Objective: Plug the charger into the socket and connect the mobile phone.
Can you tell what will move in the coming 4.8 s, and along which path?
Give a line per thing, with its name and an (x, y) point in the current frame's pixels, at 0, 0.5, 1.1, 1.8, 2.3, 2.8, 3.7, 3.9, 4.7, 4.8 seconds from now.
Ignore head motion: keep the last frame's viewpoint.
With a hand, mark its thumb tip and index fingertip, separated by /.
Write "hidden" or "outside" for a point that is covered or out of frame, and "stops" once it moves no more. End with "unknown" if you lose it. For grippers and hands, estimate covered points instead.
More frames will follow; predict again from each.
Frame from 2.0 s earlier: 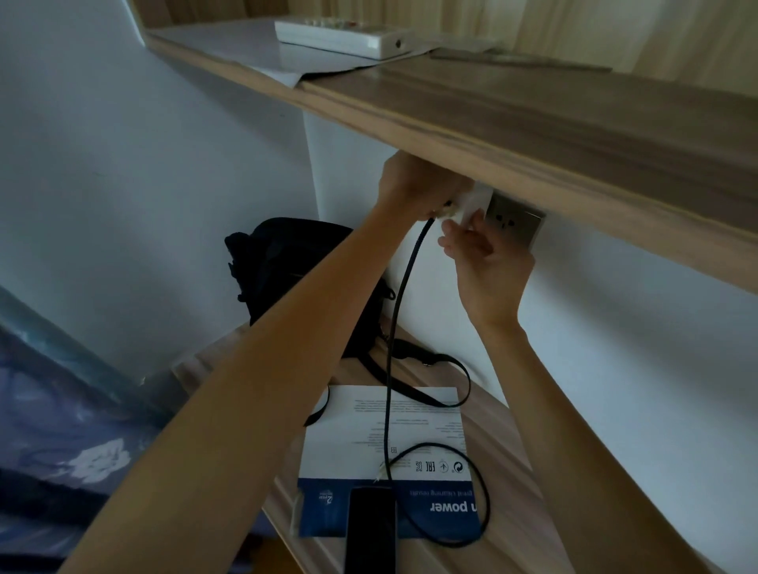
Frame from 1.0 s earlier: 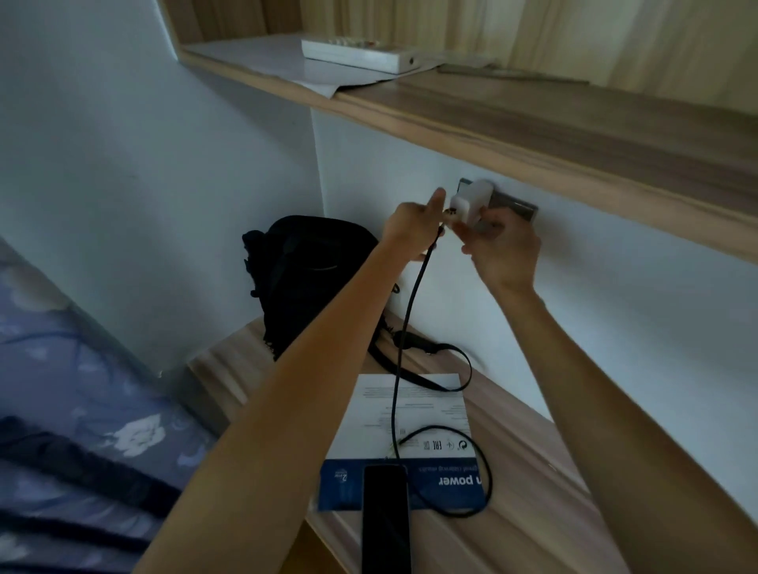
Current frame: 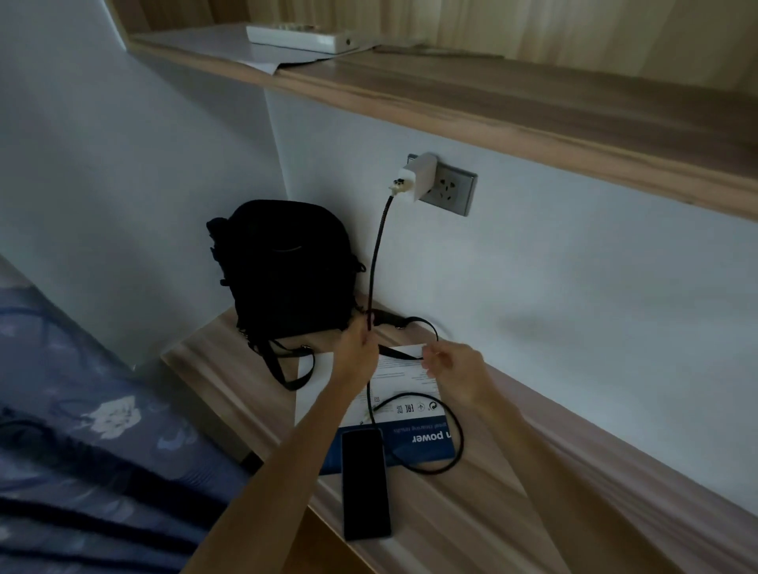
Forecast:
black charging cable with white plug: (370, 367) (370, 367) (370, 367) (370, 367) (331, 403) (262, 439) (348, 435) (341, 433) (268, 442) (283, 432)
left hand: (368, 331)/(375, 341) (413, 189)/(419, 160) (403, 200)/(408, 149) (354, 429)/(363, 409) (345, 481)/(360, 465) (254, 497)/(278, 484) (298, 555)/(331, 537) (309, 541)/(296, 560) (316, 506)/(331, 508) (346, 497)/(348, 481)
right hand: (428, 353)/(419, 357) (408, 216)/(405, 201) (415, 234)/(411, 201) (415, 459)/(415, 448) (390, 465)/(394, 469) (461, 509)/(452, 503) (344, 528)/(342, 518) (328, 541)/(341, 539) (366, 528)/(365, 530) (378, 538)/(375, 543)

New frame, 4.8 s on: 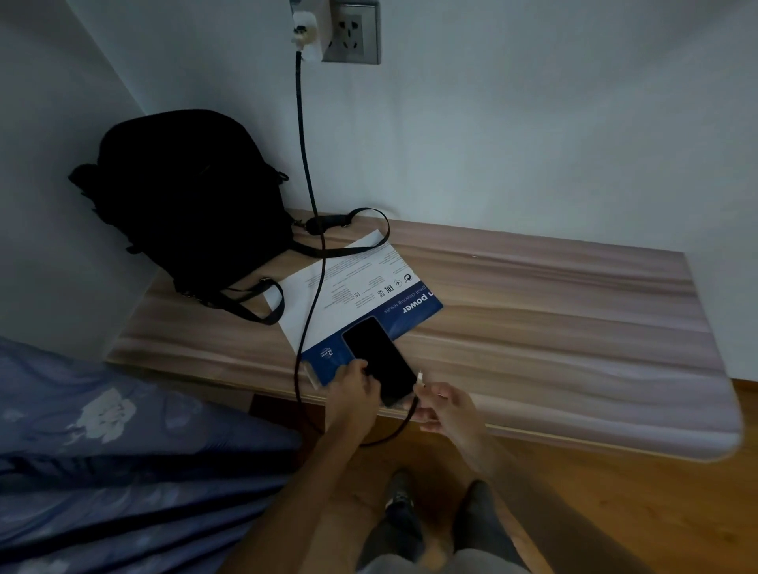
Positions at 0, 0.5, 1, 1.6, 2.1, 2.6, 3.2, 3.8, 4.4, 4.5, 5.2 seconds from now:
black charging cable with white plug: (303, 337) (326, 327) (324, 337) (332, 331) (336, 331) (333, 329) (316, 325) (328, 324) (295, 316) stops
black smartphone with colorful lock screen: (380, 357) (380, 349) (377, 348) (378, 346) (377, 349) (372, 347) (372, 334) (372, 338) (359, 349) (358, 351) (365, 349)
left hand: (372, 375)/(367, 365) (414, 359)/(349, 337) (399, 336)/(364, 346) (406, 349)/(358, 339) (407, 354)/(360, 346) (405, 349)/(364, 348) (403, 335)/(360, 338) (403, 342)/(356, 343) (385, 374)/(340, 347) (388, 372)/(338, 348) (378, 303)/(354, 280)
right hand: (416, 386)/(413, 392) (433, 394)/(423, 397) (408, 381)/(395, 380) (406, 389)/(402, 404) (406, 390)/(398, 402) (402, 389)/(394, 403) (398, 389)/(394, 387) (400, 389)/(400, 405) (394, 384)/(401, 379) (392, 377)/(393, 373) (414, 290)/(413, 272)

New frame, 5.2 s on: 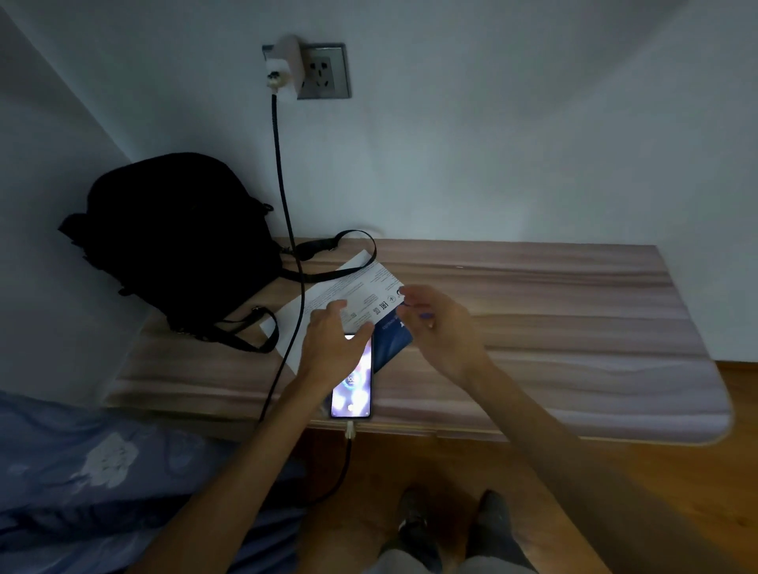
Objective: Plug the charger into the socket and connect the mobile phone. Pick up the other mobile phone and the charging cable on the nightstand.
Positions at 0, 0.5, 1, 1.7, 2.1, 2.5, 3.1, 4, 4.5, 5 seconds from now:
left hand: (369, 322)/(345, 302) (481, 239)/(456, 200) outside outside outside outside outside unknown
right hand: (402, 307)/(400, 289) (546, 226)/(553, 194) outside unknown

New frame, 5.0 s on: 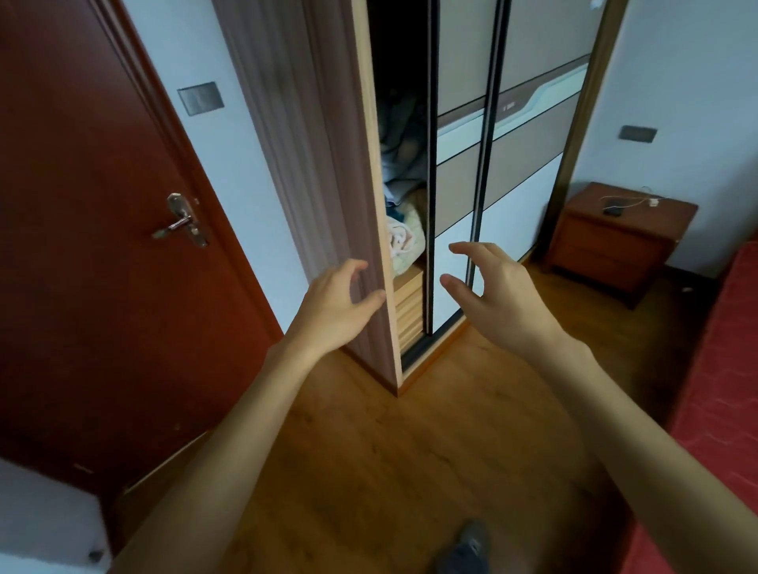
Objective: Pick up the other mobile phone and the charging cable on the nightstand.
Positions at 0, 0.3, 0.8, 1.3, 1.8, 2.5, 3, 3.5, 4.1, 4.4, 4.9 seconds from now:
white charging cable with adapter: (631, 201) (631, 201) (631, 201) (631, 201) (631, 201) (631, 201) (631, 201) (631, 201) (631, 201) (631, 201) (650, 167)
left hand: (384, 288)/(368, 258) (448, 211)/(436, 193) (523, 163)/(516, 147) (537, 114)/(533, 103) (568, 106)/(565, 97) (643, 92)/(640, 86) (640, 88)/(638, 84) (636, 111)/(634, 111) (645, 164)/(641, 167) (635, 181)/(633, 183) (645, 149)/(654, 145)
right hand: (441, 275)/(450, 244) (503, 198)/(508, 177) (569, 158)/(579, 138) (575, 112)/(587, 94) (601, 101)/(612, 89) (659, 93)/(668, 84) (658, 96)/(665, 90) (660, 119)/(665, 116) (657, 174)/(656, 174) (644, 194)/(654, 194) (653, 153)/(652, 154)

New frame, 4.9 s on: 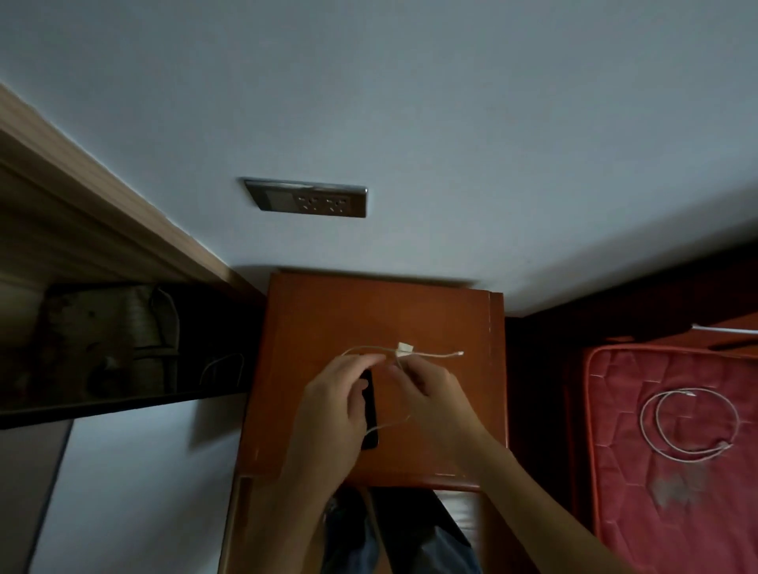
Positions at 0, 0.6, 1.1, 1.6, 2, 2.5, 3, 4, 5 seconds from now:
smartphone in black-edged case: (370, 408) (370, 408) (370, 408) (370, 408) (370, 408) (370, 408) (356, 402) (310, 393) hidden
white charging cable with adapter: (397, 361) (402, 450) (266, 323) (231, 441) (199, 281) (388, 373) (427, 389) (400, 401) hidden
left hand: (360, 378)/(384, 351) (353, 400)/(381, 382) (197, 411)/(283, 329) unknown
right hand: (390, 366)/(390, 389) (423, 468)/(423, 503) unknown

